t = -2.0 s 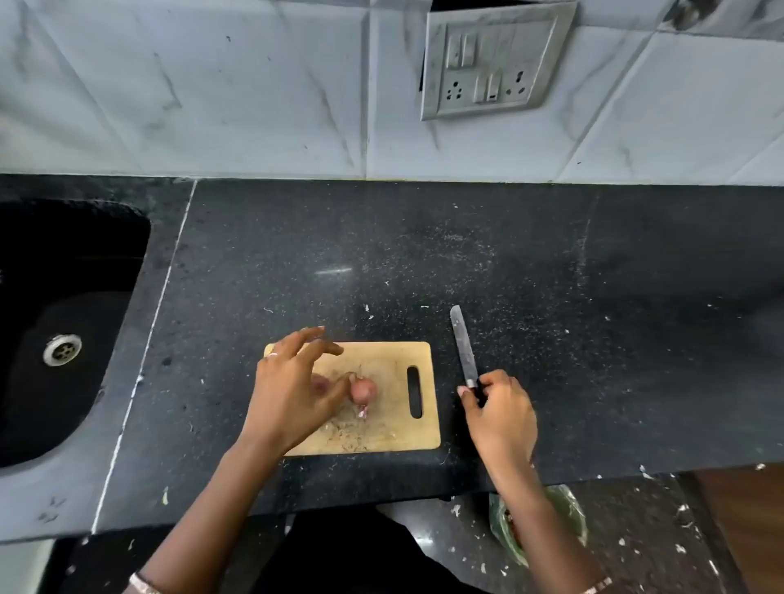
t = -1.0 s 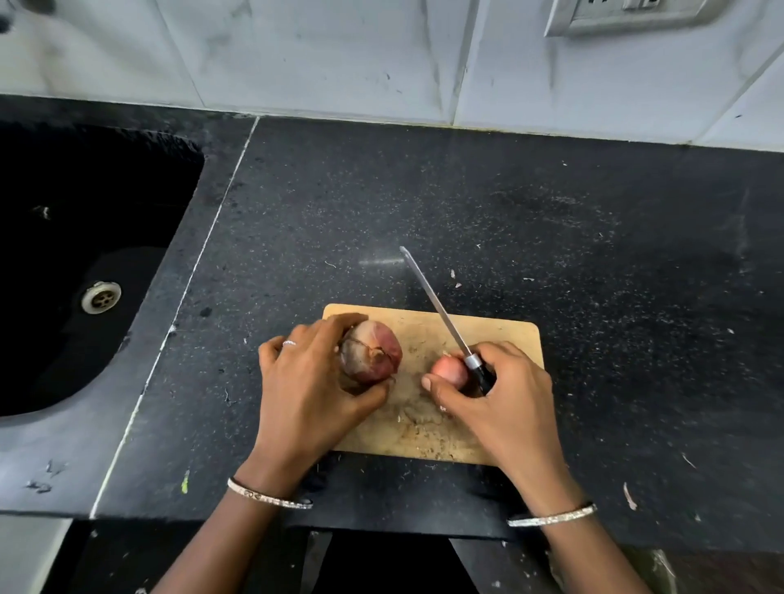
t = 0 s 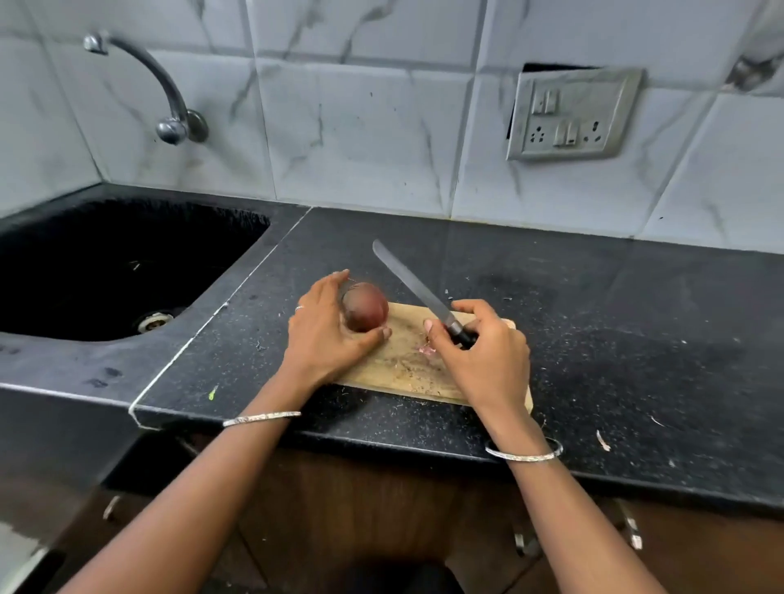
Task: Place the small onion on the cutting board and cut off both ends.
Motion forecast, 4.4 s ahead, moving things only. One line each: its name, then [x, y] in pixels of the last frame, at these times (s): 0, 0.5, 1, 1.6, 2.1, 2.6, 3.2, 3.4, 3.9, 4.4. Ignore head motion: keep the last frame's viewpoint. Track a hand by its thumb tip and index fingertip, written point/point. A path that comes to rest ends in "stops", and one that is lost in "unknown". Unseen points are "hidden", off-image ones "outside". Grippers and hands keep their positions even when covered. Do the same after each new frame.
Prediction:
small red onion: [434, 318] [428, 335] [435, 341] [435, 340] [435, 342] [434, 339] [429, 336] [430, 334] [429, 341] [431, 334]
black-handled knife: [443, 314] [441, 310] [477, 360] [465, 365] [460, 359] [457, 355] [489, 325] [477, 313] [486, 318] [482, 319]
left hand: [389, 327]/[350, 277] [439, 342]/[428, 316] [441, 357]/[433, 324] [440, 352]/[443, 321] [439, 352]/[444, 326] [438, 349]/[441, 323] [436, 349]/[428, 321] [438, 348]/[428, 315] [437, 353]/[433, 323] [436, 345]/[435, 310]
right hand: [431, 318]/[449, 310] [436, 312]/[444, 338] [474, 371]/[474, 334] [472, 375]/[464, 335] [470, 373]/[462, 336] [470, 379]/[463, 334] [474, 334]/[480, 353] [449, 320]/[456, 339] [456, 324]/[461, 335] [457, 338]/[458, 331]

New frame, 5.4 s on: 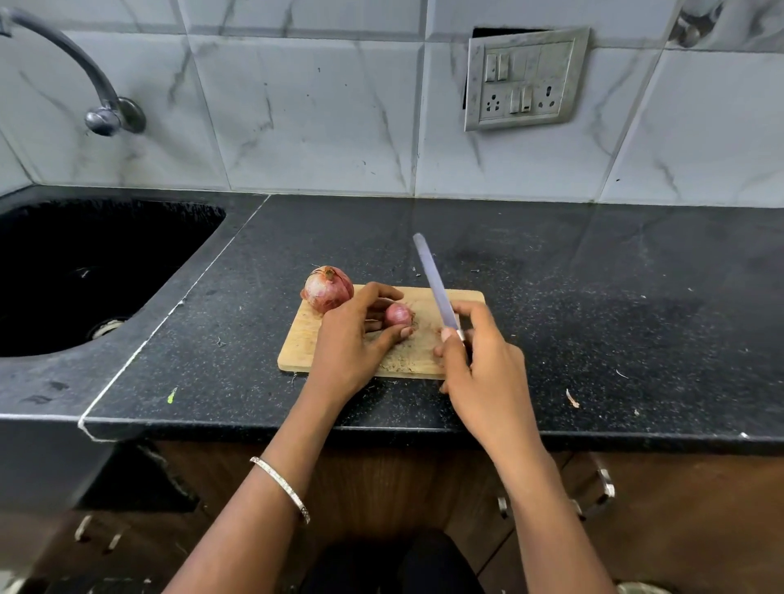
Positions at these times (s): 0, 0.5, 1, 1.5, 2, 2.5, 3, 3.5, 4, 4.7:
black-handled knife: [450, 321] [433, 341] [419, 325] [418, 321] [422, 324] [425, 333] [426, 338] [420, 328] [419, 325] [409, 309]
right hand: [449, 329]/[443, 312] [438, 347]/[436, 310] [423, 325]/[424, 296] [424, 328]/[419, 305] [427, 334]/[424, 308] [431, 346]/[430, 312] [433, 345]/[429, 317] [426, 343]/[424, 318] [427, 339]/[422, 313] [416, 327]/[415, 305]

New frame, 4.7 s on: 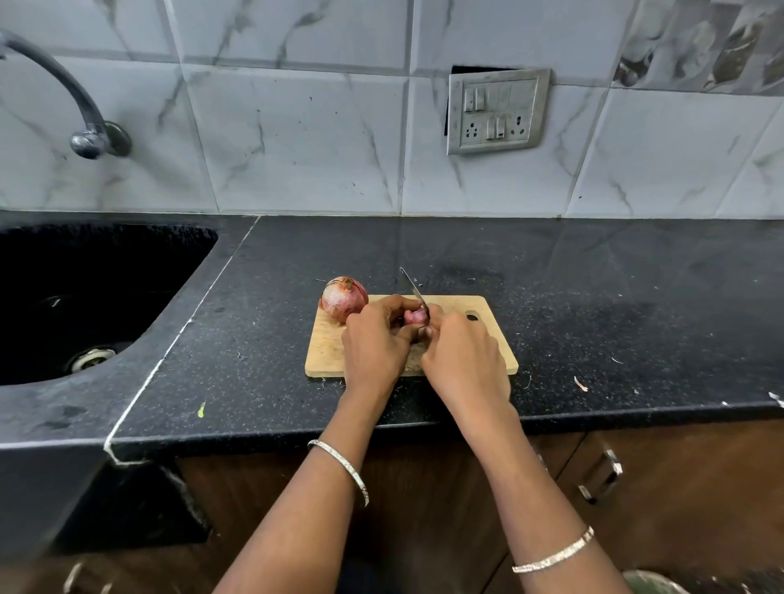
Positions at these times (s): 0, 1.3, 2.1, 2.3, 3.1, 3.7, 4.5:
black-handled knife: [426, 312] [452, 290] [424, 296] [426, 293] [445, 281] [415, 298] [463, 276]
left hand: [418, 325]/[418, 304] [409, 331]/[401, 309] [421, 336]/[400, 319] [426, 336]/[406, 318] [423, 339]/[401, 317] [407, 325]/[405, 299] [416, 333]/[409, 304]
right hand: [436, 328]/[431, 309] [435, 311]/[435, 304] [432, 322]/[429, 313] [435, 319]/[431, 308] [447, 302]/[444, 299] [421, 319]/[416, 305] [459, 301]/[456, 289]

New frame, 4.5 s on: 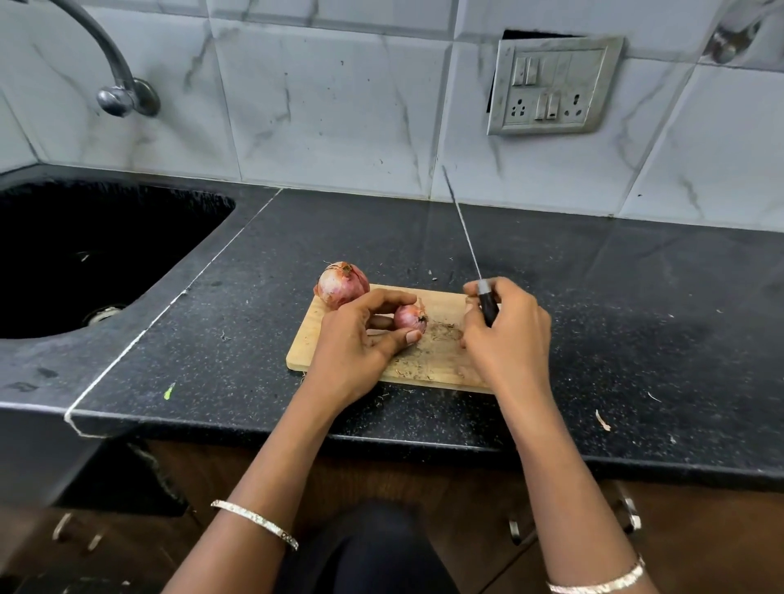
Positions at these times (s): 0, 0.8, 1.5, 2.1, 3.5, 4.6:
black-handled knife: [479, 274] [454, 349] [444, 346] [428, 330] [451, 347] [428, 296]
left hand: [416, 333]/[412, 299] [419, 329]/[411, 305] [412, 323]/[409, 309] [410, 325]/[407, 313] [412, 325]/[411, 310] [409, 329]/[403, 314]
right hand: [470, 303]/[469, 288] [456, 357]/[453, 349] [443, 350]/[433, 320] [434, 342]/[421, 309] [447, 351]/[438, 323] [425, 314]/[434, 330]

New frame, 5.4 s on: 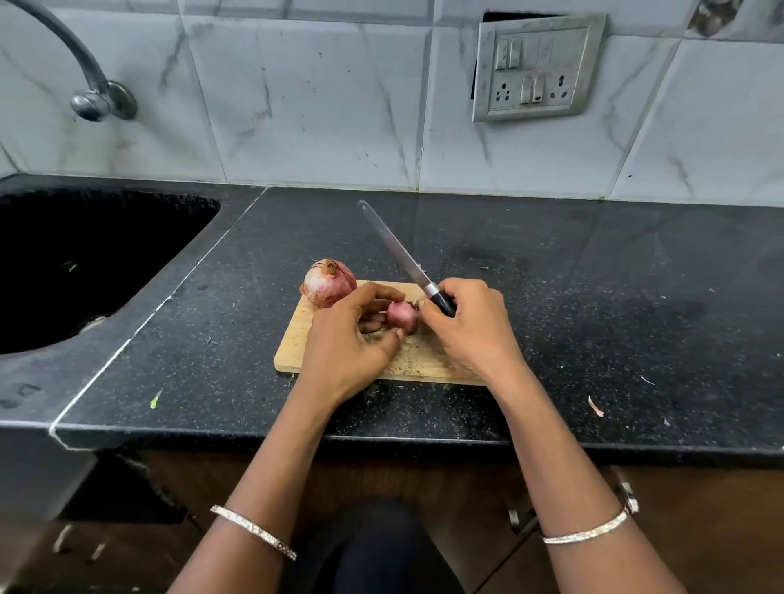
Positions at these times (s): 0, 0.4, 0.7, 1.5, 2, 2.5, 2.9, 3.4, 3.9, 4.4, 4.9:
black-handled knife: [425, 283] [434, 288] [448, 320] [441, 349] [423, 324] [423, 327] [416, 320] [432, 325] [436, 282] [441, 275] [465, 270]
left hand: [400, 333]/[402, 300] [406, 326]/[391, 290] [400, 311]/[394, 293] [397, 308]/[401, 299] [396, 308]/[402, 302] [398, 307]/[404, 300] [397, 309]/[402, 300] [393, 314]/[397, 301] [389, 316]/[392, 305] [408, 329]/[393, 302] [397, 320]/[394, 281]
right hand: [427, 302]/[442, 320] [426, 312]/[422, 317] [442, 335]/[442, 337] [433, 349]/[427, 296] [436, 353]/[425, 291] [439, 355]/[430, 290] [432, 339]/[420, 282] [443, 336]/[431, 286] [428, 297]/[426, 300] [429, 305]/[424, 287] [445, 286]/[445, 275]

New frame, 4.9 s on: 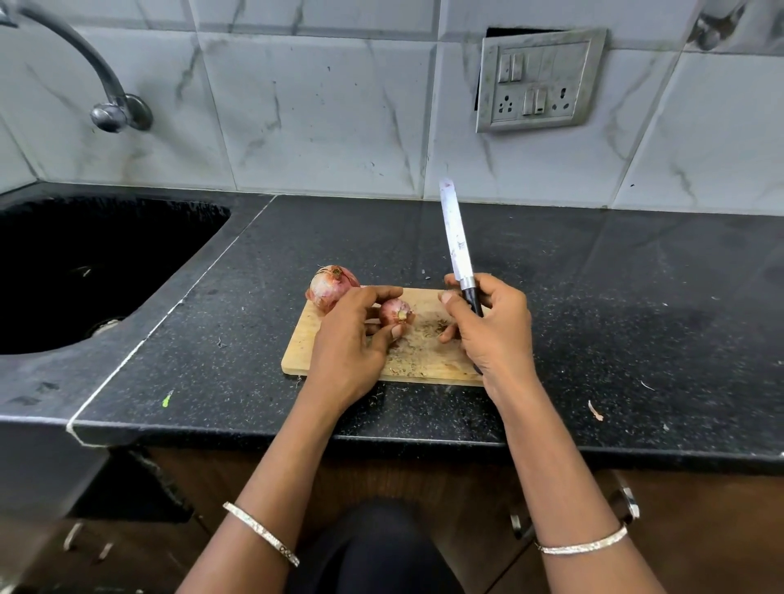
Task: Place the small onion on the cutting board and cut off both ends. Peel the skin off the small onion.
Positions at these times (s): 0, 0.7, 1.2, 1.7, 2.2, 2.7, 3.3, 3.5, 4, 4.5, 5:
small red onion: [396, 314] [395, 317] [389, 313] [391, 313] [389, 307] [395, 316] [393, 313] [394, 314] [392, 320] [392, 321] [400, 330]
black-handled knife: [466, 276] [512, 316] [515, 327] stops
left hand: [400, 324]/[397, 287] [404, 334]/[394, 303] [402, 332]/[392, 298] [412, 331]/[395, 295] [393, 321]/[391, 289] [410, 337]/[395, 299] [403, 331]/[393, 290] [404, 331]/[389, 295] [402, 336]/[388, 306] [402, 336]/[388, 308] [406, 348]/[393, 319]
right hand: [447, 292]/[447, 281] [514, 317]/[511, 300] [403, 312]/[406, 304] [428, 310]/[422, 306] [409, 315]/[409, 313] [430, 299]/[422, 292] [436, 301]/[419, 293] [405, 310]/[405, 299] [408, 314]/[407, 306] [409, 317]/[410, 310] [416, 327]/[416, 323]

